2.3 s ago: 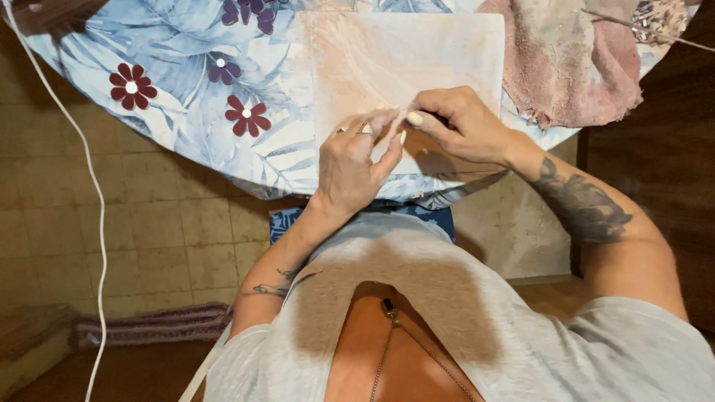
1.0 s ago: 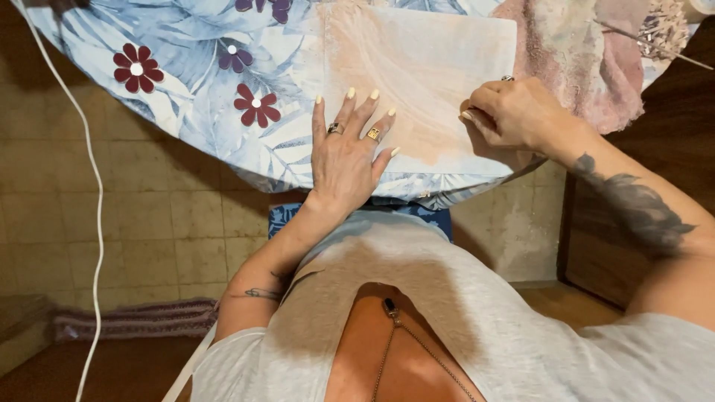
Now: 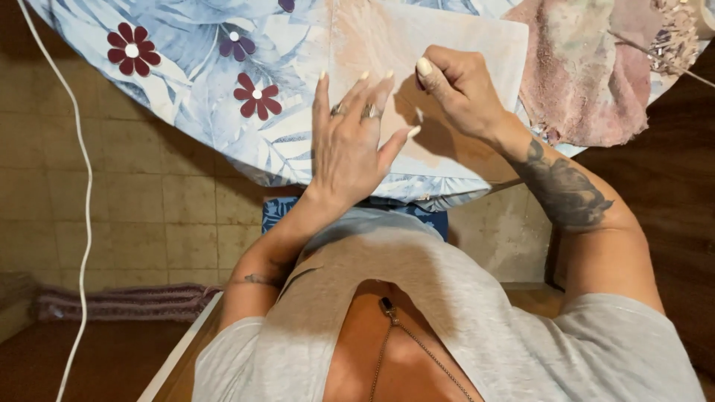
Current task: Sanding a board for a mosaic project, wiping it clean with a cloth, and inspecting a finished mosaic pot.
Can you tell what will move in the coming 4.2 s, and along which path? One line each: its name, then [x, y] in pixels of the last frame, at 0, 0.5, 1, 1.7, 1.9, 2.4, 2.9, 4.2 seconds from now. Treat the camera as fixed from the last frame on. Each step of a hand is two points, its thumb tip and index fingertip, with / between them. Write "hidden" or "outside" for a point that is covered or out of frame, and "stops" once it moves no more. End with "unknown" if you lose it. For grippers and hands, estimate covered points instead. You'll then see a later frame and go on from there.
maroon petal tile: [420, 78] [409, 79] [411, 94] [415, 116] [412, 116] [416, 122] [419, 131] hidden
left hand: [413, 130]/[392, 85] [398, 119]/[395, 87] [393, 140]/[396, 106] [412, 136]/[417, 96] [405, 128]/[418, 95] [408, 132]/[422, 107] [412, 143]/[426, 113] [400, 146]/[403, 111]
right hand: [419, 65]/[434, 92] [408, 76]/[421, 91] [428, 95]/[444, 109] [422, 109]/[408, 126] [418, 109]/[413, 134] [426, 106]/[412, 134] [431, 112]/[413, 139] [454, 123]/[466, 116]

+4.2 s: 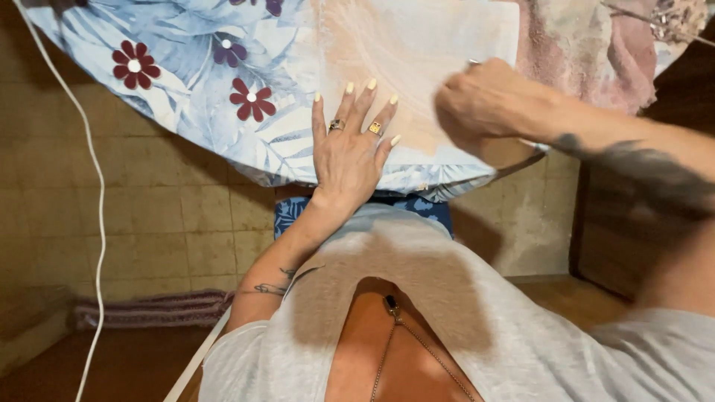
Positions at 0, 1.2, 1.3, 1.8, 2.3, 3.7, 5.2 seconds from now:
maroon petal tile: hidden [345, 102] [315, 97] [232, 83] [232, 59] [234, 69] [249, 76]
left hand: [393, 138]/[394, 103] [333, 112]/[338, 97] [304, 107]/[303, 94] [212, 91]/[221, 93] [200, 87]/[198, 79] [187, 105]/[180, 86] [192, 116]/[194, 109]
right hand: [447, 112]/[460, 104] [348, 104]/[355, 106] [324, 102]/[317, 94] [238, 87]/[229, 73] [240, 65]/[244, 59] [247, 70]/[229, 66] [266, 95]/[255, 74]

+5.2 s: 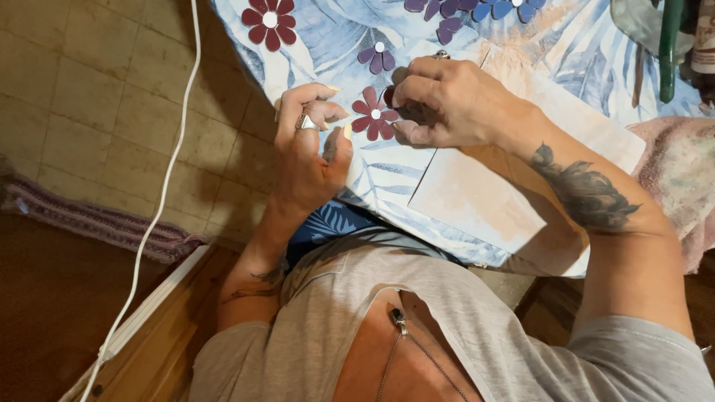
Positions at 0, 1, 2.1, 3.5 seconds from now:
peach-stained white sandpaper sheet: [525, 168] [525, 168] [525, 168] [555, 186]
left hand: [340, 130]/[341, 120] [467, 199]/[483, 189] [628, 302]/[652, 236] [509, 246]/[524, 207]
right hand: [400, 125]/[400, 99] [494, 174]/[516, 112] [618, 253]/[668, 215] [633, 237]/[629, 224]

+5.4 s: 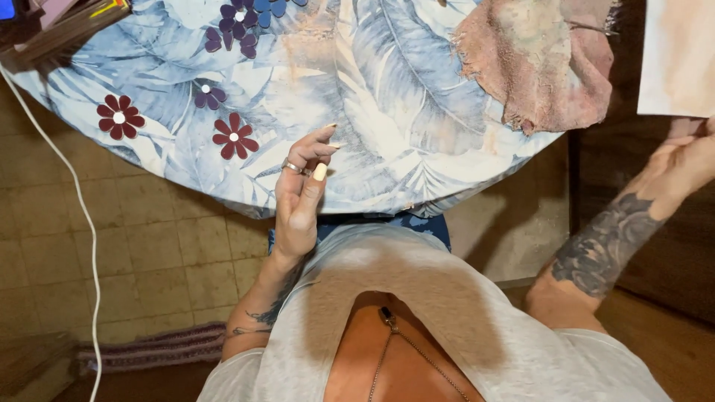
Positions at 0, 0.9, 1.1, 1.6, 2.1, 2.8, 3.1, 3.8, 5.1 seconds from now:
peach-stained white sandpaper sheet: [684, 56] outside outside hidden hidden outside stops
pink cloth rag: [538, 60] [541, 59] [538, 62] [517, 62] [507, 64] [495, 65] [490, 66] [485, 72] [271, 89]
thin wooden skewer: [598, 27] [598, 27] [598, 27] [598, 27] [589, 23] [596, 39] hidden hidden [553, 14]
left hand: [320, 170]/[334, 154] [540, 34]/outside [521, 37]/[529, 44] [468, 41]/[492, 29] [454, 41]/[468, 40] [414, 48]/[436, 52] [413, 48]/[433, 47] [432, 61]/[440, 50] [236, 23]/[232, 5]
right hand: [711, 115]/outside [647, 36]/[711, 6] [660, 14]/outside [634, 7]/outside [571, 35]/[584, 11] [585, 37]/[592, 31] [642, 44]/[657, 37] unknown

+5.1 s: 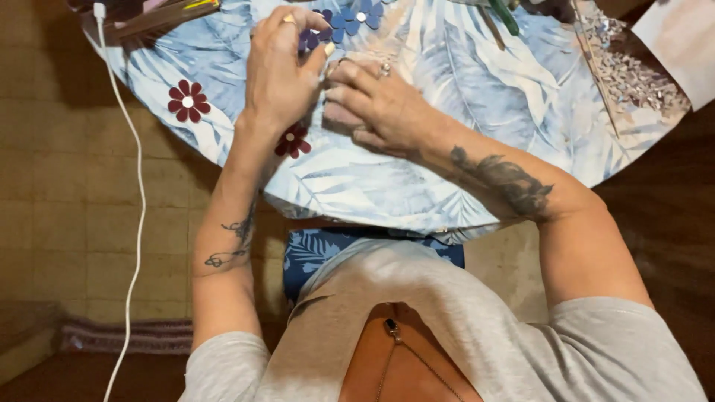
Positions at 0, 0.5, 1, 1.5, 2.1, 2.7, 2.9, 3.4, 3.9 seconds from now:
pink cloth rag: [344, 109] [387, 60] [493, 90] [442, 124] [433, 39] [552, 82] [425, 177] [583, 94] [587, 110]
left hand: [324, 48]/[324, 32] [337, 59]/[336, 42] [318, 101]/[316, 84] [327, 147]/[325, 137] [330, 150]/[330, 139] [355, 165]/[353, 149] [270, 239]/[279, 198] [298, 141]/[268, 109] outside
right hand: [350, 128]/[328, 98] [392, 77]/[380, 34] [487, 104]/[507, 67] [438, 127]/[450, 114] [429, 54]/[456, 22] [547, 93]/[581, 71] [439, 189]/[443, 162] [535, 116]/[586, 58] outside

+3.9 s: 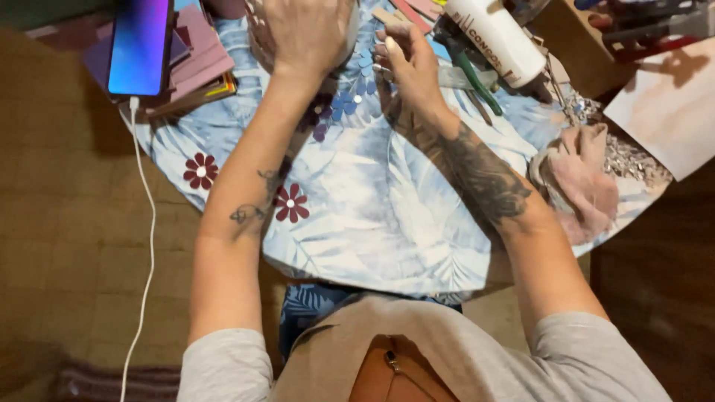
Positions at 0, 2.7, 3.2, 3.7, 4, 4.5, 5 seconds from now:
flower mosaic pot: [302, 28] hidden hidden [424, 163] [437, 176] [431, 184] [425, 189]
left hand: outside/[329, 0] [305, 194]/[299, 161] [343, 206]/[359, 180] [369, 248]/[389, 234] [392, 244]/[423, 240] [385, 234]/[413, 219] [377, 236]/[409, 223]

